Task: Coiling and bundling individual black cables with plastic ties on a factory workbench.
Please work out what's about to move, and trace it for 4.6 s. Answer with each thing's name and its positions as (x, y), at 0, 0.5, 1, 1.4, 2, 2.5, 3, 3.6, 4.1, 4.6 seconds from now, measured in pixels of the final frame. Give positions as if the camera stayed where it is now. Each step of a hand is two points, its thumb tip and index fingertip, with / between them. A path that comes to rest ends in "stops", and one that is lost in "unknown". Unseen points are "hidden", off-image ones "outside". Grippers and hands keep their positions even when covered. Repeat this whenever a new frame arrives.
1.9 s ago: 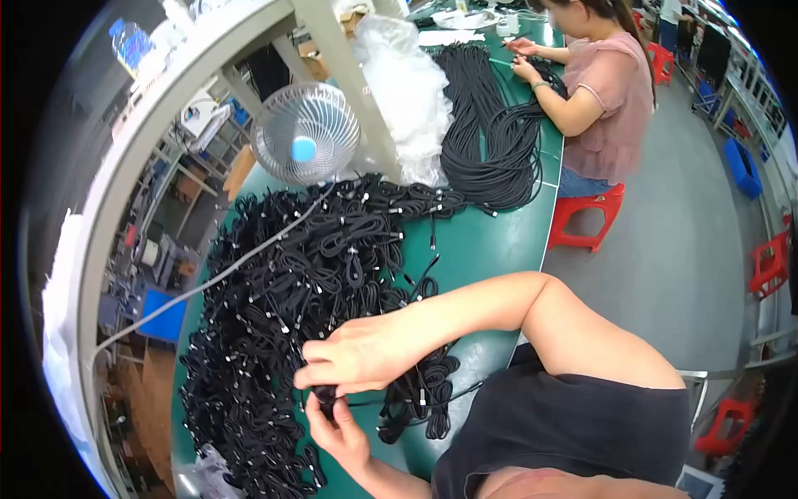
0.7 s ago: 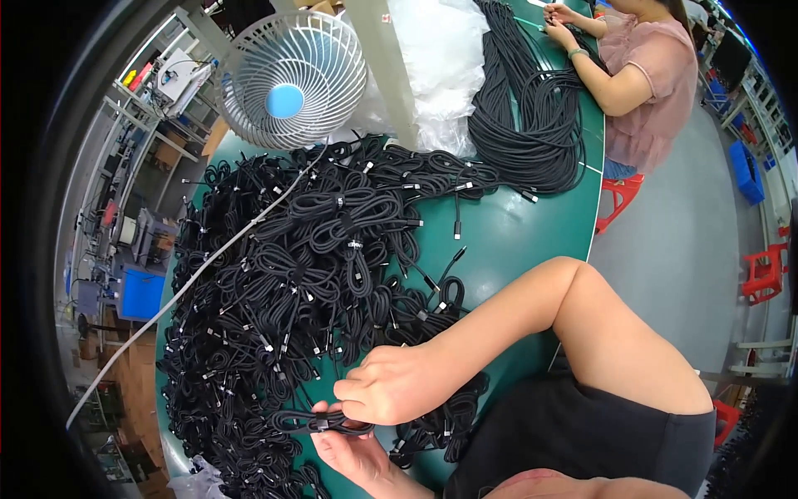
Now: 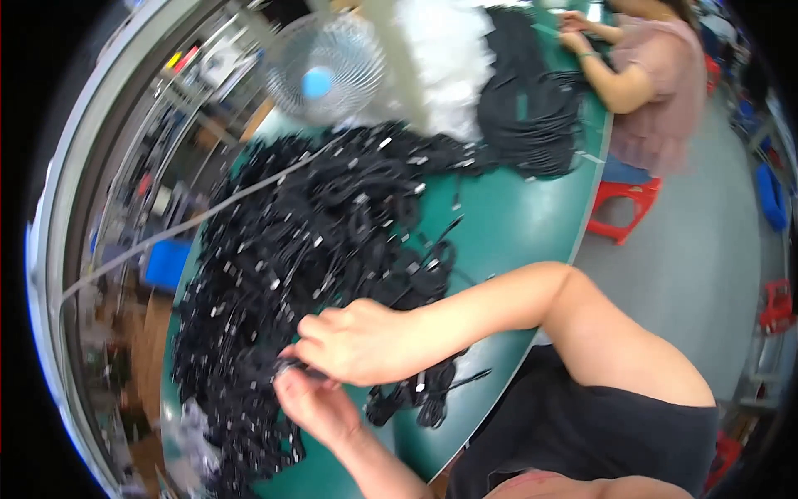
coiled black cable: (307, 367) (287, 370) (284, 369) (340, 389) (320, 390) (305, 383) (309, 400) (280, 373) (290, 365) (281, 366)
left hand: (288, 375)/(290, 354) (290, 374)/(300, 344) (285, 388)/(296, 361) (306, 381)/(316, 351) (276, 398)/(292, 371) (271, 402)/(285, 379) (328, 392)/(289, 369) (286, 385)/(276, 354) (299, 370)/(301, 351) (288, 374)/(290, 357)
right hand: (324, 363)/(317, 347) (332, 388)/(333, 368) (333, 403)/(319, 390) (358, 417)/(293, 377) (366, 419)/(300, 379) (332, 395)/(315, 352) (303, 377)/(294, 378) (330, 347)/(331, 339) (331, 358)/(328, 353) (331, 351)/(330, 346)

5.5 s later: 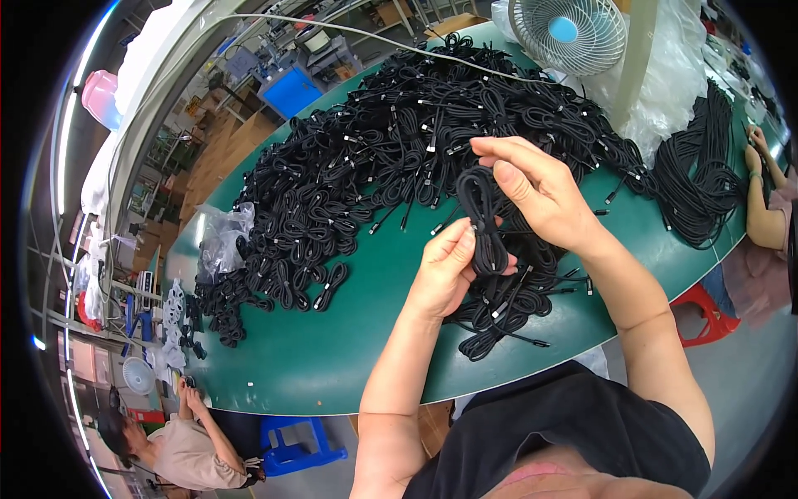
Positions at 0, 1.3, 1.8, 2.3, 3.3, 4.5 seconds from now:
coiled black cable: (483, 222) (485, 231) (285, 228) (310, 215) (519, 230) (493, 237)
left hand: (472, 229)/(497, 221) (475, 222)/(497, 235) (267, 256)/(277, 218) (323, 214)/(316, 203) (519, 256)/(519, 216) (490, 236)/(502, 239)
right hand: (492, 175)/(481, 146) (497, 196)/(490, 182) (480, 198)/(472, 140) (485, 200)/(477, 137) (541, 135)/(509, 136) (485, 196)/(463, 182)

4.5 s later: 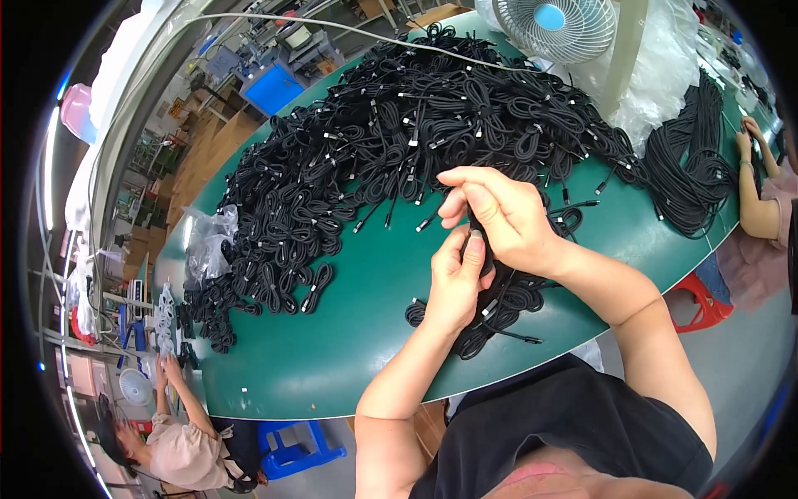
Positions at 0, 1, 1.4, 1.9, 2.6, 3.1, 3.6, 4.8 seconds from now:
coiled black cable: (479, 235) (404, 194) (420, 195) (434, 194) hidden hidden hidden hidden
left hand: (476, 232)/(489, 234) (418, 214)/(422, 194) (429, 225)/(429, 197) (406, 212)/(411, 198) (358, 230)/(357, 222) (384, 222)/(381, 214) (381, 223)/(381, 216) (361, 235)/(353, 226)
right hand: (469, 193)/(446, 179) (515, 121)/(484, 111) (480, 163)/(469, 128) (478, 171)/(472, 150) (440, 203)/(429, 170) (293, 161)/(298, 141) (351, 187)/(342, 181) (347, 198)/(324, 168)

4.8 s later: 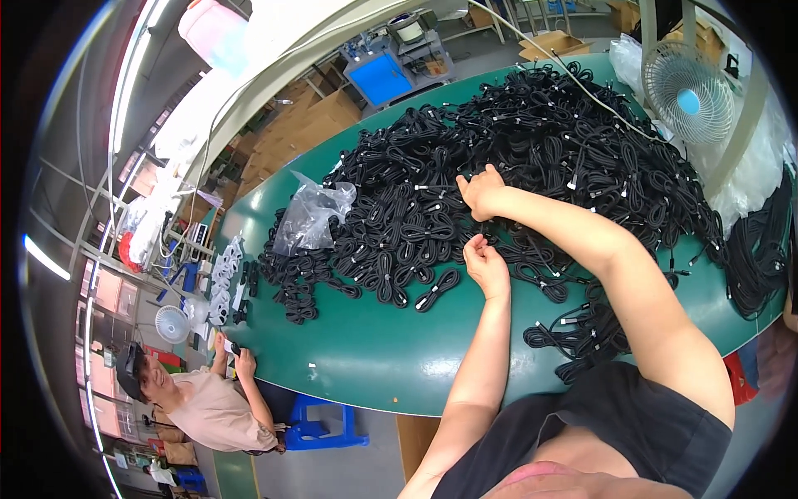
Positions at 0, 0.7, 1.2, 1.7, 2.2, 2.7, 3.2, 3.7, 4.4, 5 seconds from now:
coiled black cable: hidden (593, 217) (632, 214) (638, 193) (604, 199) (621, 207) (561, 191) (581, 199) (582, 200) (593, 203)
left hand: (485, 248)/(479, 237) (477, 247)/(464, 235) (452, 232)/(447, 219) (448, 204)/(445, 196) (576, 194)/(598, 177) (588, 247)/(612, 185) (560, 198)/(544, 169) (590, 212)/(568, 179) (588, 219)/(574, 186) (592, 218)/(587, 188)
right hand: (479, 209)/(461, 174) (602, 230)/(588, 185) (627, 227)/(628, 194) (627, 209)/(629, 177) (635, 195)/(628, 189) (647, 196)/(634, 184) (610, 234)/(605, 226) (609, 242)/(616, 233) (607, 242)/(614, 236) (613, 238)/(621, 228)

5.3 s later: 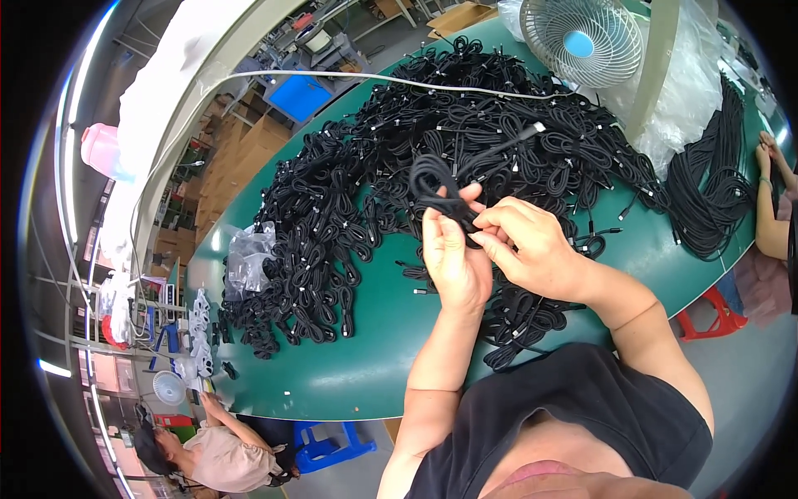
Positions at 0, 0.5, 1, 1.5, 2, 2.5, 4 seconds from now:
coiled black cable: (449, 203) (494, 205) (540, 234) (551, 241) (543, 237) (442, 228) (411, 291)
left hand: (445, 221)/(444, 191) (500, 219)/(497, 191) (539, 250)/(554, 217) (549, 250)/(555, 222) (549, 246)/(541, 211) (427, 231)/(458, 211) (413, 302)/(413, 267)
right hand: (484, 239)/(485, 225) (518, 199)/(519, 185) (552, 232)/(514, 205) (573, 183)/(551, 138) (578, 155)/(550, 122) (487, 256)/(483, 217) (474, 301)/(478, 292)

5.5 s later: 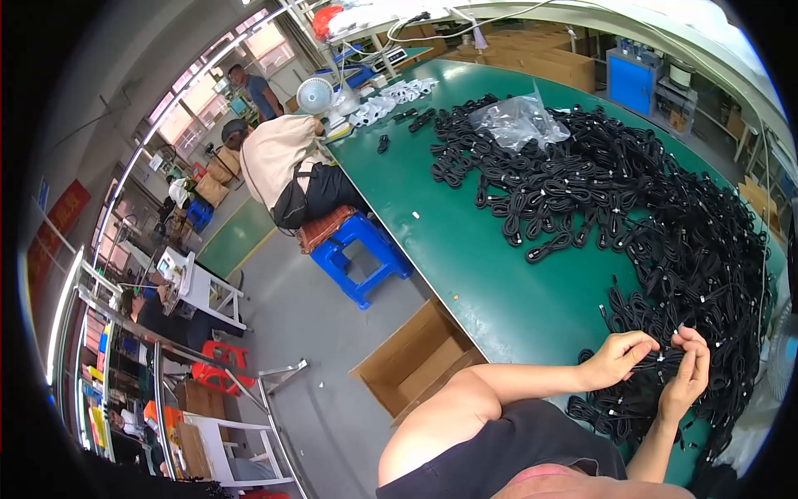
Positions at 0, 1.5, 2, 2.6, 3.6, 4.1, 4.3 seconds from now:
coiled black cable: hidden hidden hidden hidden hidden (669, 231) (651, 242)
left hand: (650, 344)/(654, 348) (614, 458)/outside (658, 447)/(659, 481) (634, 427)/(622, 437) (593, 345)/(603, 350) (583, 360)/(591, 366) (581, 351)/(589, 357)
right hand: (690, 350)/(685, 342) (702, 367)/(709, 345) (695, 363)/(705, 339) (692, 362)/(701, 339) (686, 306)/(686, 296) (656, 250)/(657, 247) (653, 247)/(655, 235)

